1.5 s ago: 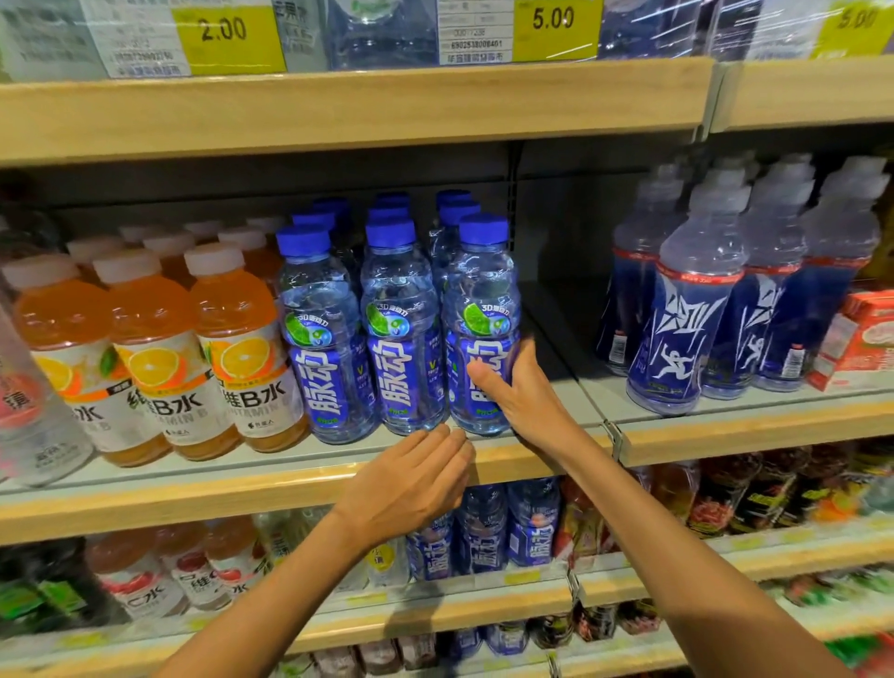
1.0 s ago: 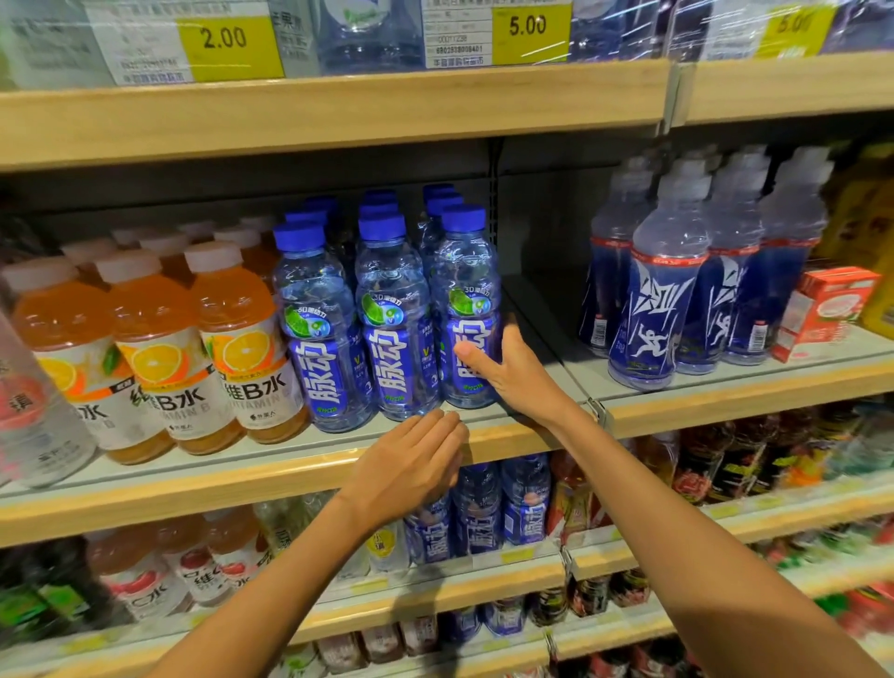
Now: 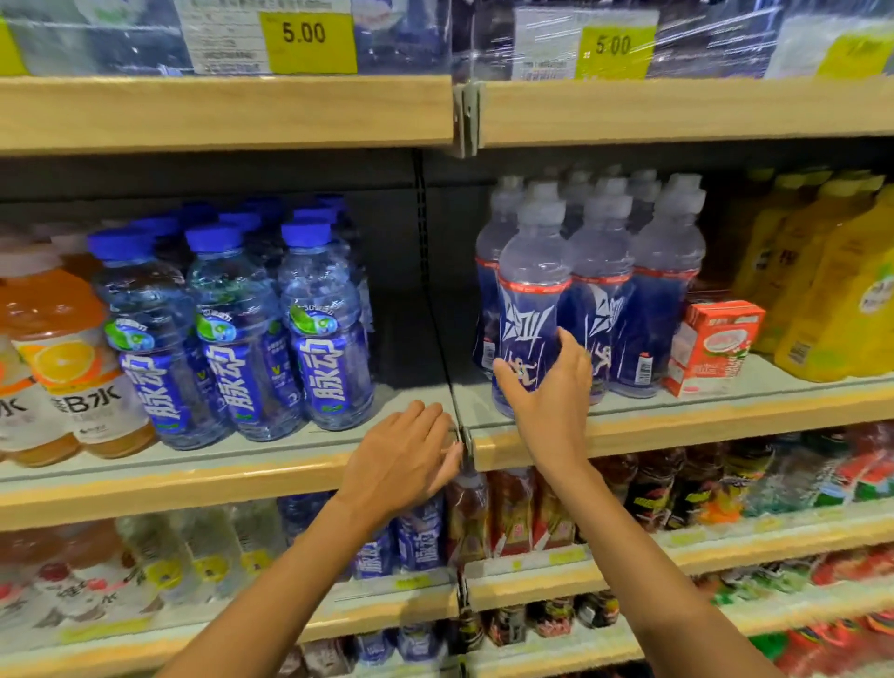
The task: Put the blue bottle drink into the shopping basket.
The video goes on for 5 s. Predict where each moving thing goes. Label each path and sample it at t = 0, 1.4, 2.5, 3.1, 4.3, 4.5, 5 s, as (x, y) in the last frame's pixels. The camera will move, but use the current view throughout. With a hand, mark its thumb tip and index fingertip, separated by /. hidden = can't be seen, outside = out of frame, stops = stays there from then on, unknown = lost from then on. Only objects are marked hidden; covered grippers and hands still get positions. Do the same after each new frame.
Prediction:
blue sports drink bottle with white nozzle cap: (532, 305) (440, 368) (469, 352) (451, 369) (442, 374) (432, 373) (423, 362)
left hand: (458, 438)/(439, 426) (451, 253)/(455, 260) (487, 273)/(448, 270) (429, 258)/(476, 244) (446, 282)/(463, 262) (420, 257)/(461, 251) (424, 269)/(455, 270)
right hand: (500, 360)/(556, 328) (461, 383)/(426, 369) (437, 414)/(471, 382) (459, 404)/(389, 443) (470, 444)/(424, 419) (458, 449)/(401, 424) (421, 437)/(419, 404)

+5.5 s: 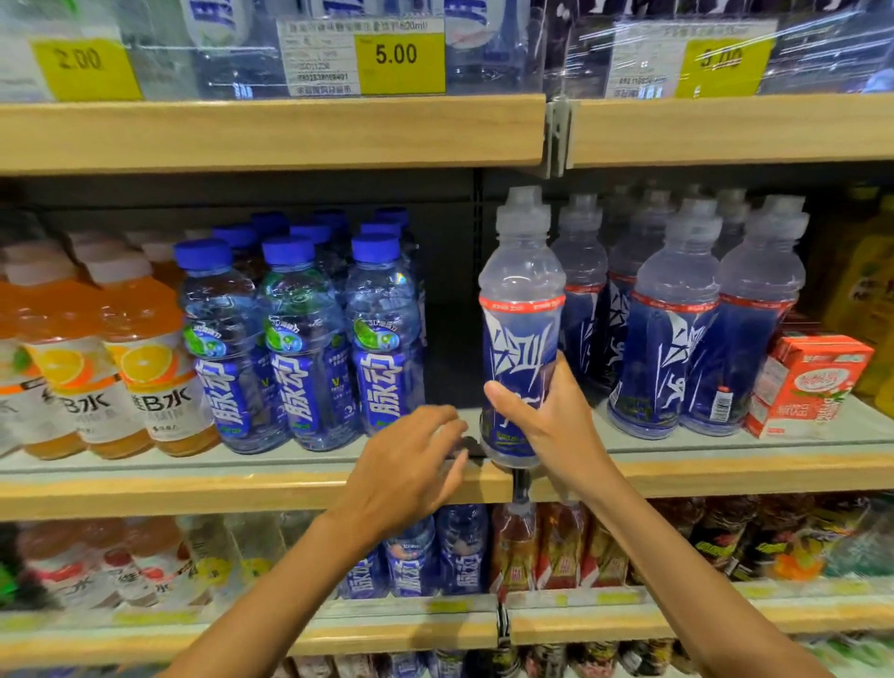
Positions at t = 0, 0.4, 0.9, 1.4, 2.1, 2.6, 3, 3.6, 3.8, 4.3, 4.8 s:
blue sports drink bottle with white nozzle cap: (520, 335) (464, 315) (454, 300) (477, 297) stops
blue sports drink bottle with white nozzle cap: (580, 294) (580, 294) (580, 294) (580, 294) (570, 298) (556, 349) (523, 388) (498, 409) (517, 385) (520, 387) (519, 418)
left hand: (462, 445)/(458, 424) (464, 480)/(458, 444) (465, 482)/(459, 447) (505, 480)/(492, 449) (512, 482)/(495, 453) (548, 288)/(533, 286) (566, 313)/(536, 293) (494, 276)/(557, 297) (487, 268)/(513, 293) (522, 284)/(518, 285) (517, 280)/(546, 284)
right hand: (484, 388)/(510, 352) (450, 364)/(466, 351) (437, 348)/(460, 316) (530, 383)/(574, 349) (532, 353)/(574, 337) (503, 419)/(550, 381) (479, 478)/(504, 404) (487, 507)/(456, 454) (504, 483)/(489, 436) (479, 468)/(519, 424) (514, 483)/(453, 475)

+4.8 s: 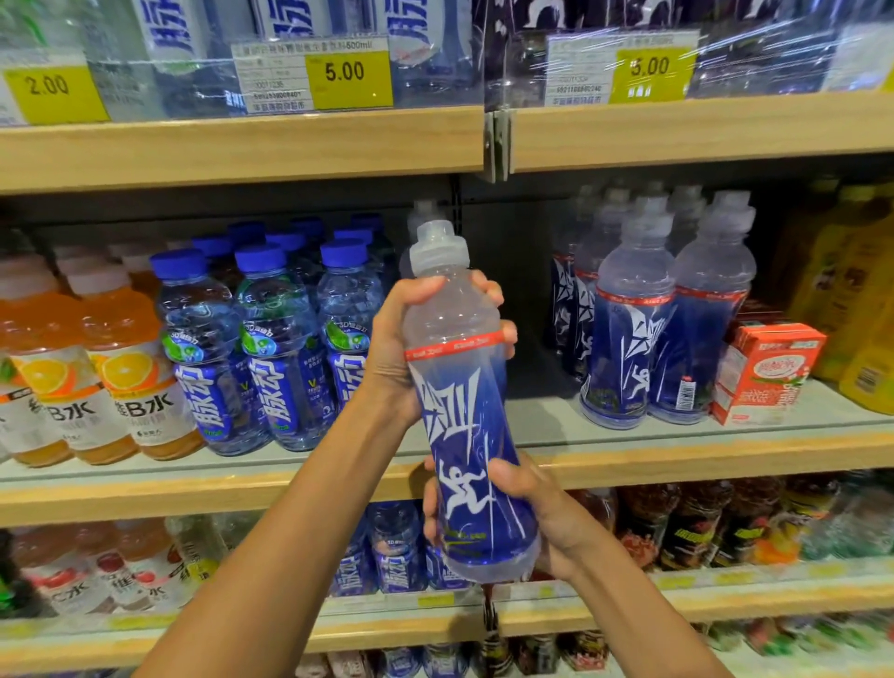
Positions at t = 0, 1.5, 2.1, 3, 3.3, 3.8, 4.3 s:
blue sports drink bottle with white nozzle cap: (468, 408) (488, 417) (441, 344) (423, 303) (435, 292) stops
blue sports drink bottle with white nozzle cap: (629, 316) (629, 316) (629, 316) (629, 316) (629, 316) (620, 321) (599, 331)
left hand: (461, 280)/(495, 282) (497, 294)/(530, 298) (418, 449)/(419, 436) (428, 475)/(427, 448) (506, 470)/(494, 448) (531, 474)/(521, 449) (522, 416)/(517, 406)
right hand: (468, 471)/(421, 468) (461, 462)/(444, 445) (426, 386)/(452, 353) (413, 349)/(451, 324) (595, 341)/(636, 319) (582, 359)/(642, 335) (550, 367)/(605, 343)

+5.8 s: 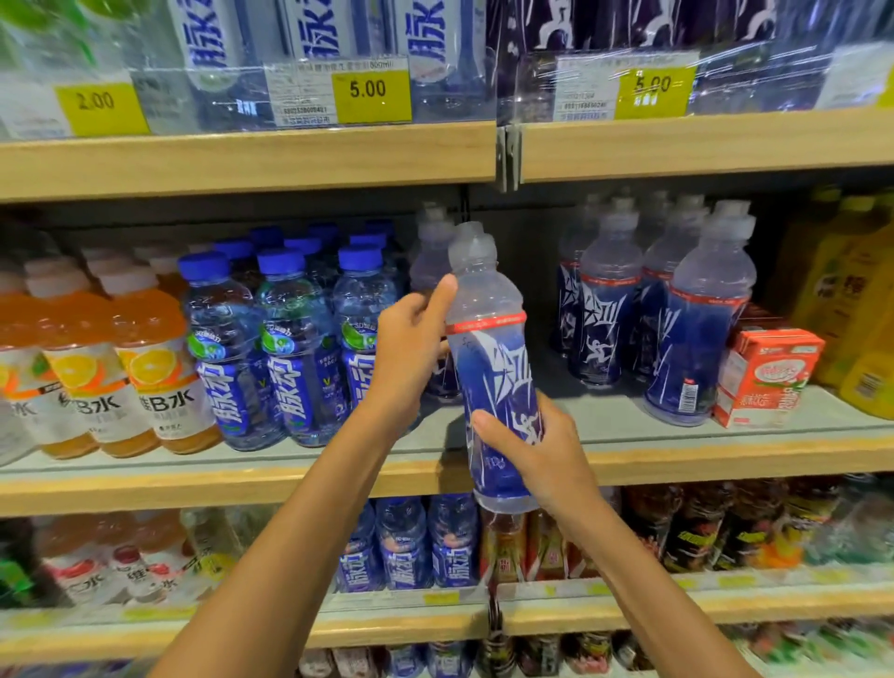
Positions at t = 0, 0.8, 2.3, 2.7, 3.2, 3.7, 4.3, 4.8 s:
blue sports drink bottle with white nozzle cap: (494, 370) (483, 383) (467, 380) (455, 400) (477, 346) (441, 332) (450, 330) (450, 330)
left hand: (451, 277)/(456, 314) (477, 272)/(512, 262) (484, 291)/(498, 282) (477, 310)/(499, 302) (423, 455)/(424, 442) (425, 469)/(430, 447) (551, 472)/(546, 439) (559, 481)/(550, 445)
right hand: (467, 418)/(485, 403) (484, 449)/(422, 444) (479, 438)/(435, 421) (431, 450)/(434, 419) (445, 387)/(465, 356) (412, 367)/(454, 334) (576, 359)/(622, 331) (572, 345)/(626, 313)

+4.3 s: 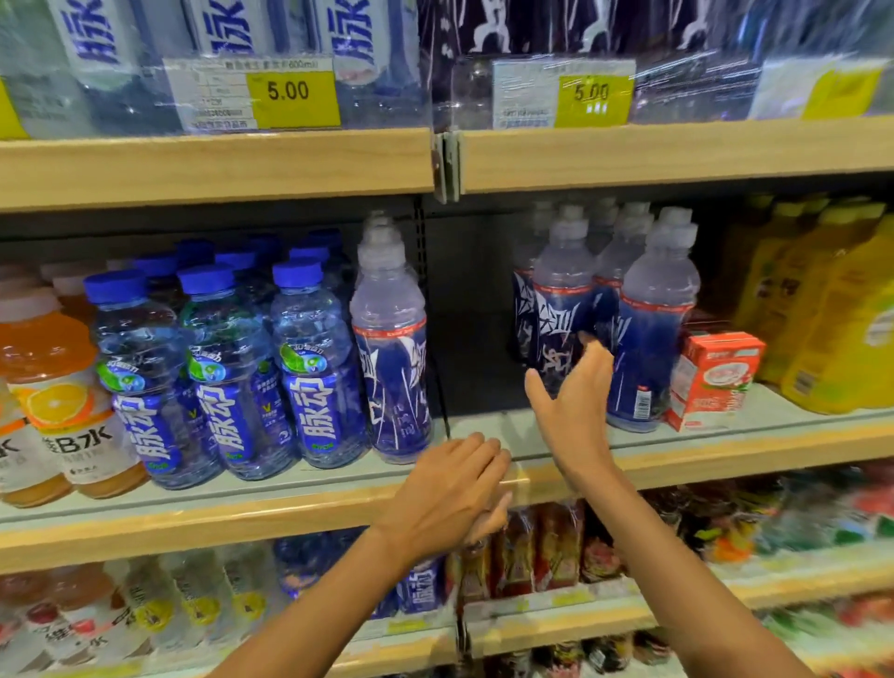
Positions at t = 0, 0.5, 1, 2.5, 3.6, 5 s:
blue sports drink bottle with white nozzle cap: (563, 303) (557, 301) (551, 311) (534, 428) (572, 444) (573, 448)
left hand: (510, 490)/(504, 455) (518, 499)/(508, 460) (514, 491)/(502, 456) (514, 297)/(544, 315) (573, 324)/(580, 310) (553, 321)/(575, 318)
right hand: (531, 370)/(575, 339) (528, 355)/(579, 320) (521, 360)/(561, 330) (539, 511)/(467, 483) (574, 509)/(493, 496) (562, 536)/(506, 473)

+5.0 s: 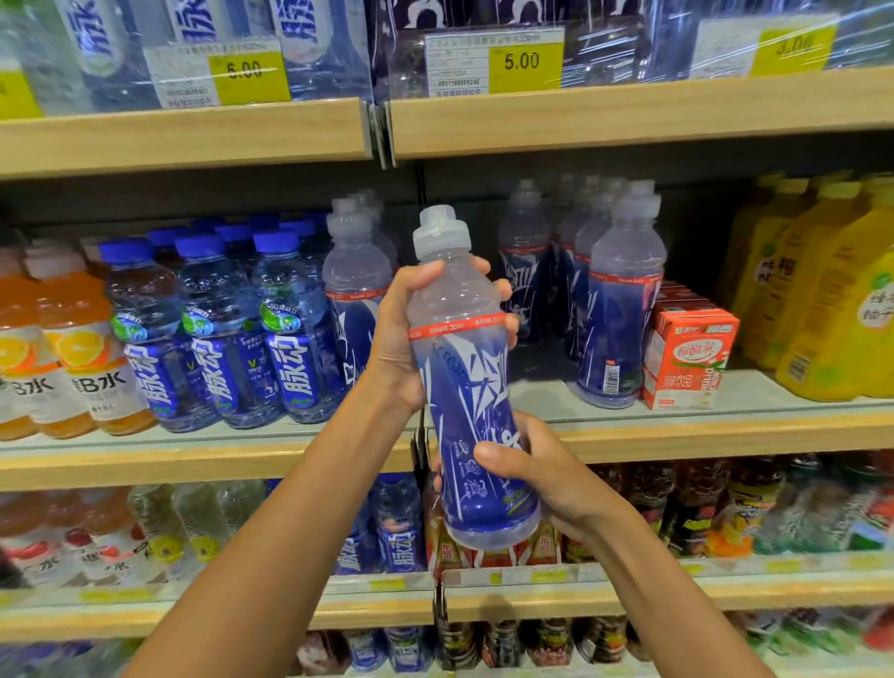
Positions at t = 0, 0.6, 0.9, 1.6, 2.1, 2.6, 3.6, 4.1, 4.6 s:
blue sports drink bottle with white nozzle cap: hidden (442, 299) (429, 287) (411, 280) stops
blue sports drink bottle with white nozzle cap: (524, 261) (524, 261) (524, 261) (524, 261) (524, 261) (519, 260) (513, 309) (438, 383) (371, 450)
left hand: (462, 269)/(502, 274) (440, 429)/(438, 413) (444, 448)/(441, 418) (445, 449)/(441, 421) (473, 446)/(463, 420) (475, 445)/(465, 420) (458, 364)/(460, 352) (482, 280)/(457, 277) (420, 276)/(470, 264)
right hand: (466, 469)/(446, 424) (462, 371)/(484, 338) (439, 354)/(459, 326) (402, 339)/(437, 311) (489, 331)/(509, 325) (498, 331)/(545, 310) (486, 380)/(520, 347) (422, 463)/(457, 407) (451, 446)/(377, 466)

